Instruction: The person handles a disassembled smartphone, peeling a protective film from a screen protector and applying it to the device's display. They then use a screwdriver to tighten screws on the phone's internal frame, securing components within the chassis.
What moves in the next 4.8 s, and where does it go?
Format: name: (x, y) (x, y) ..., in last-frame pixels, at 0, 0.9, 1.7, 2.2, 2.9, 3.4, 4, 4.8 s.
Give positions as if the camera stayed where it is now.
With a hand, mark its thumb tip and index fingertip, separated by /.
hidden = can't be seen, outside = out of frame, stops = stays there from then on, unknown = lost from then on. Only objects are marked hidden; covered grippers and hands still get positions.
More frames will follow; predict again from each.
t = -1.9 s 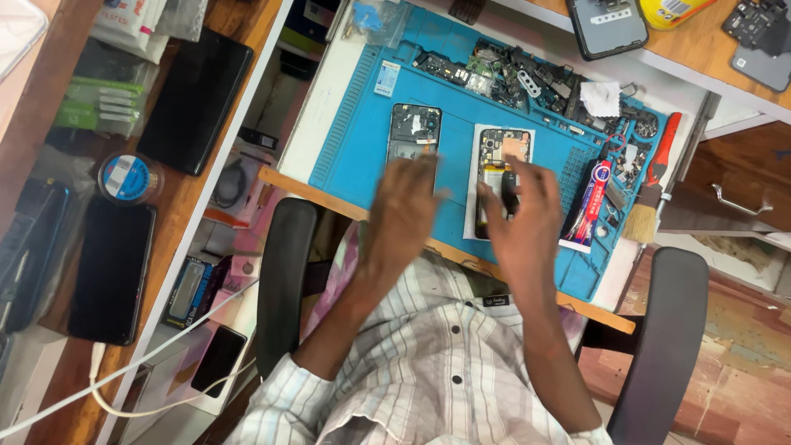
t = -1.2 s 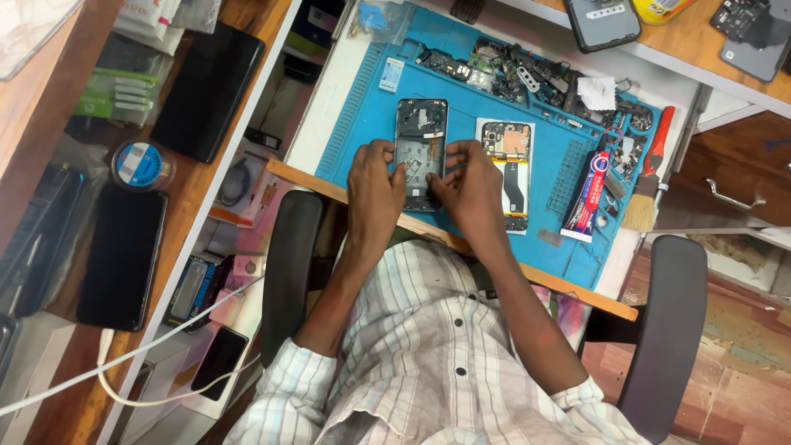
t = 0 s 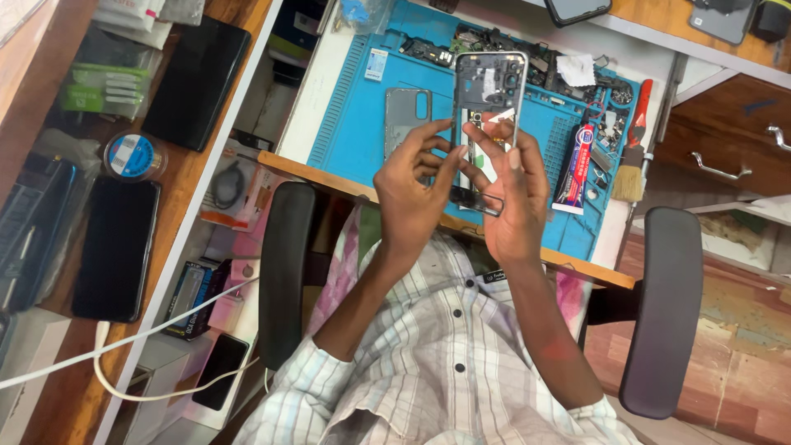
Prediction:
black phone mid-frame with silver rim: (487, 133) (499, 168) (491, 177) (491, 182) (481, 195) (487, 202) (493, 194) (527, 145)
left hand: (460, 151)/(448, 118) (497, 175)/(483, 108) (492, 168)/(487, 138) (493, 181)/(493, 161) (479, 198)/(465, 180) (475, 194)/(464, 181) (481, 179)/(480, 165) (462, 161)/(464, 144)
right hand: (516, 154)/(497, 130) (554, 176)/(521, 172) (551, 184)/(519, 169) (554, 204)/(518, 182) (497, 247)/(488, 208) (485, 246)/(483, 210) (551, 199)/(507, 183) (530, 168)/(529, 140)

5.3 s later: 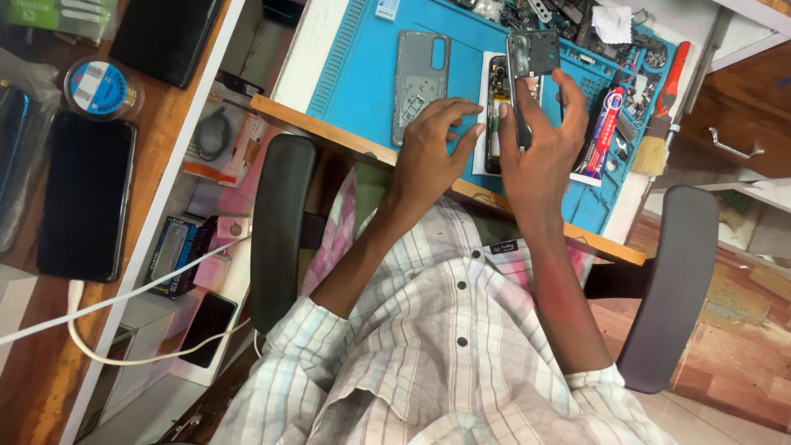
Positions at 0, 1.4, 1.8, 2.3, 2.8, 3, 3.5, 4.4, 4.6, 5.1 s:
black phone mid-frame with silver rim: (534, 93) (523, 100) (523, 95) (522, 94) (518, 97) (524, 97) stops
left hand: (481, 126)/(479, 106) (501, 127)/(504, 107) (503, 127)/(503, 106) (501, 132)/(502, 105) (513, 140)/(506, 111) (514, 141)/(510, 109) (512, 142)/(509, 107) (509, 144)/(514, 102) stops
right hand: (504, 111)/(518, 84) (501, 129)/(512, 87) (501, 130)/(514, 86) (502, 129)/(516, 83) (510, 134)/(515, 87) stops

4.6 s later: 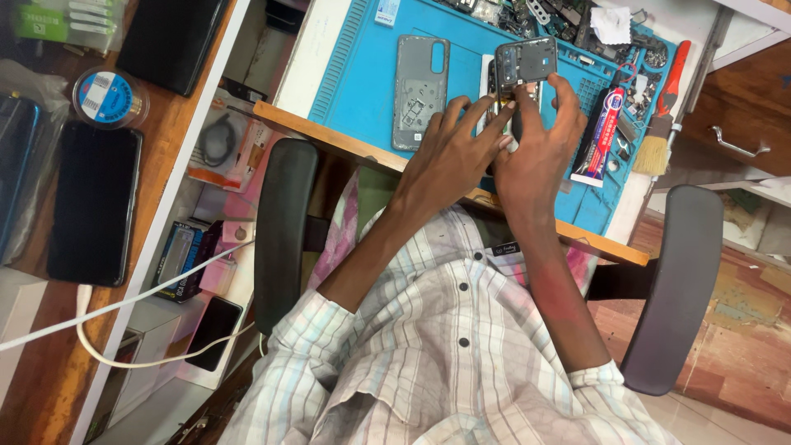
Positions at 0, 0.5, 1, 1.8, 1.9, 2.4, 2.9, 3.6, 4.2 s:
black phone mid-frame with silver rim: (528, 95) (525, 96) (520, 103) (518, 102) stops
left hand: (506, 145)/(508, 107) (502, 145)/(508, 108) (501, 142)/(500, 111) (502, 142)/(497, 112) (502, 142)/(496, 111) (501, 143)/(494, 110) (498, 144)/(491, 114) (500, 144)/(492, 107) (501, 145)/(495, 109)
right hand: (507, 142)/(520, 90) (508, 140)/(519, 89) (504, 139)/(516, 92) (501, 140)/(508, 93) (503, 142)/(507, 91) (500, 143)/(504, 94) (502, 147)/(498, 97) stops

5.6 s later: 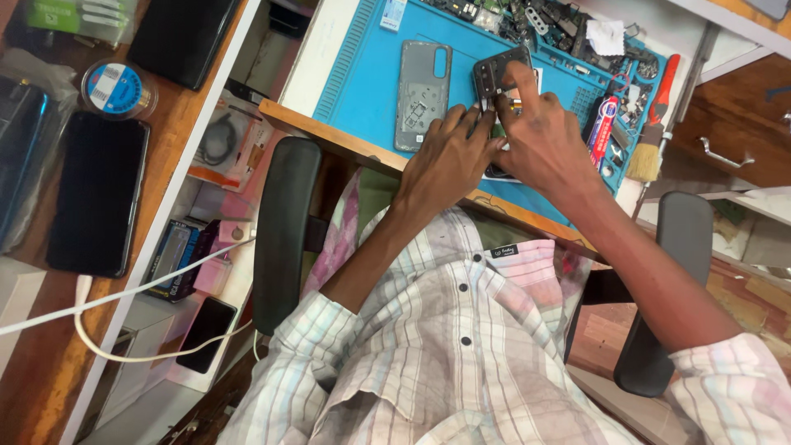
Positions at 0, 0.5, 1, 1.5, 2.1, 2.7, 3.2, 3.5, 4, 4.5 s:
black phone mid-frame with silver rim: (507, 99) (514, 110) (515, 116) (518, 114) (522, 109) (516, 113) (519, 111) (517, 112) stops
left hand: (498, 144)/(485, 116) (503, 151)/(492, 113) (500, 144)/(497, 103) (491, 110)/(487, 82) (483, 75)/(504, 88) (483, 76)/(500, 95) (477, 67)/(502, 85) (477, 70)/(499, 87) (480, 72)/(497, 81) (490, 98)/(486, 77)
right hand: (504, 146)/(505, 108) (496, 153)/(509, 105) (495, 142)/(545, 98) (498, 142)/(552, 94) (495, 143)/(547, 99) (492, 145)/(546, 95) (491, 145)/(546, 98) (490, 146)/(546, 103) (490, 146)/(542, 105) (485, 151)/(536, 104)

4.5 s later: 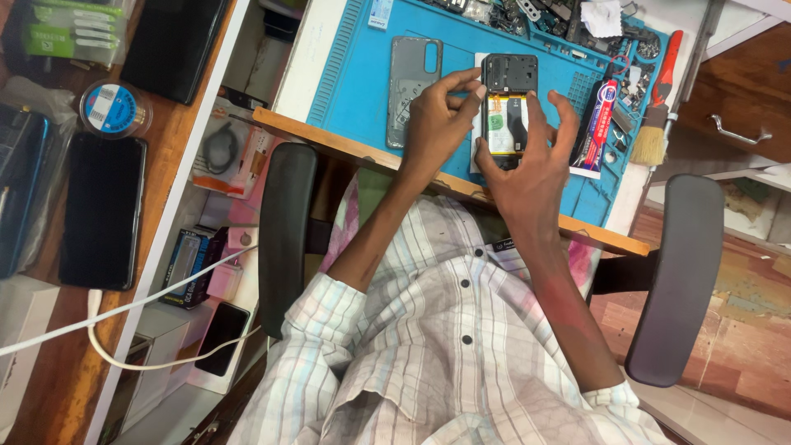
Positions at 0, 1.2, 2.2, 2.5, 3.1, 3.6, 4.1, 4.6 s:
black phone mid-frame with silver rim: (509, 110) (503, 110) (516, 121) (520, 129) (526, 146) (528, 153) (526, 149) (525, 143)
opened smartphone with exposed battery: (507, 115) (503, 112) (516, 123) (521, 130) (528, 147) (530, 155) (528, 150) (526, 143)
white paper sleeve: (477, 121) (477, 121) (485, 116) (487, 126) (541, 99) (549, 104) (546, 93) (531, 83)
left hand: (483, 92)/(479, 71) (493, 172)/(479, 76) (506, 57)/(507, 49) (510, 71)/(511, 69) (511, 102)/(519, 93) (526, 107)/(534, 100) (524, 101)/(526, 96) (513, 107)/(517, 95)
right hand: (479, 145)/(528, 96) (525, 105)/(536, 75) (550, 92)/(548, 87) (551, 104)/(558, 98) (575, 112)/(555, 105) (565, 118)/(559, 107) (571, 104)/(556, 96) (577, 99)/(564, 107)

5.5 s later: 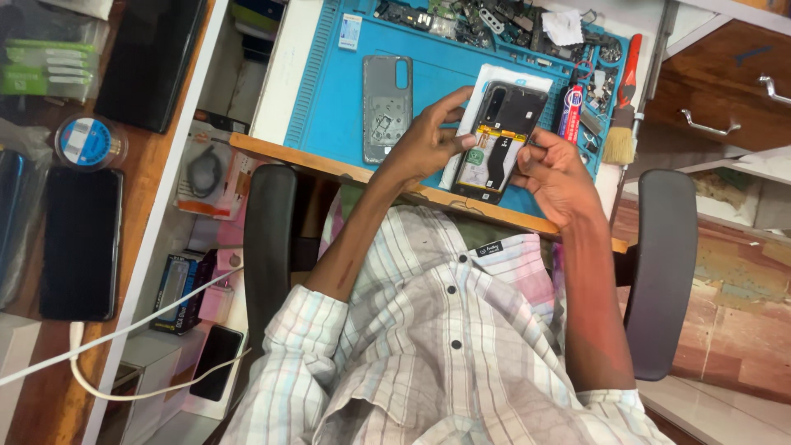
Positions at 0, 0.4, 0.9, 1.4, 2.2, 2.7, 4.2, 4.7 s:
black phone mid-frame with silver rim: (498, 142) (481, 106) (474, 96) (539, 98) (511, 143) (506, 161) (491, 145) (487, 136)
opened smartphone with exposed battery: (498, 142) (481, 106) (474, 96) (539, 98) (511, 143) (506, 161) (491, 145) (487, 136)
white paper sleeve: (476, 117) (448, 119) (492, 64) (547, 62) (535, 93) (526, 111) (512, 82) (507, 105)
left hand: (478, 142)/(477, 90) (451, 115)/(435, 76) (450, 122)/(426, 80) (473, 107)/(444, 48) (502, 100)/(507, 81) (494, 117)/(501, 109) (479, 97)/(487, 90) (457, 64)/(490, 86)
right hand: (518, 152)/(508, 131) (539, 145)/(539, 152) (543, 131)/(523, 114) (588, 99)/(587, 81) (559, 111)/(551, 86) (551, 118)/(546, 107) (531, 116)/(523, 131) (489, 141)/(507, 95)

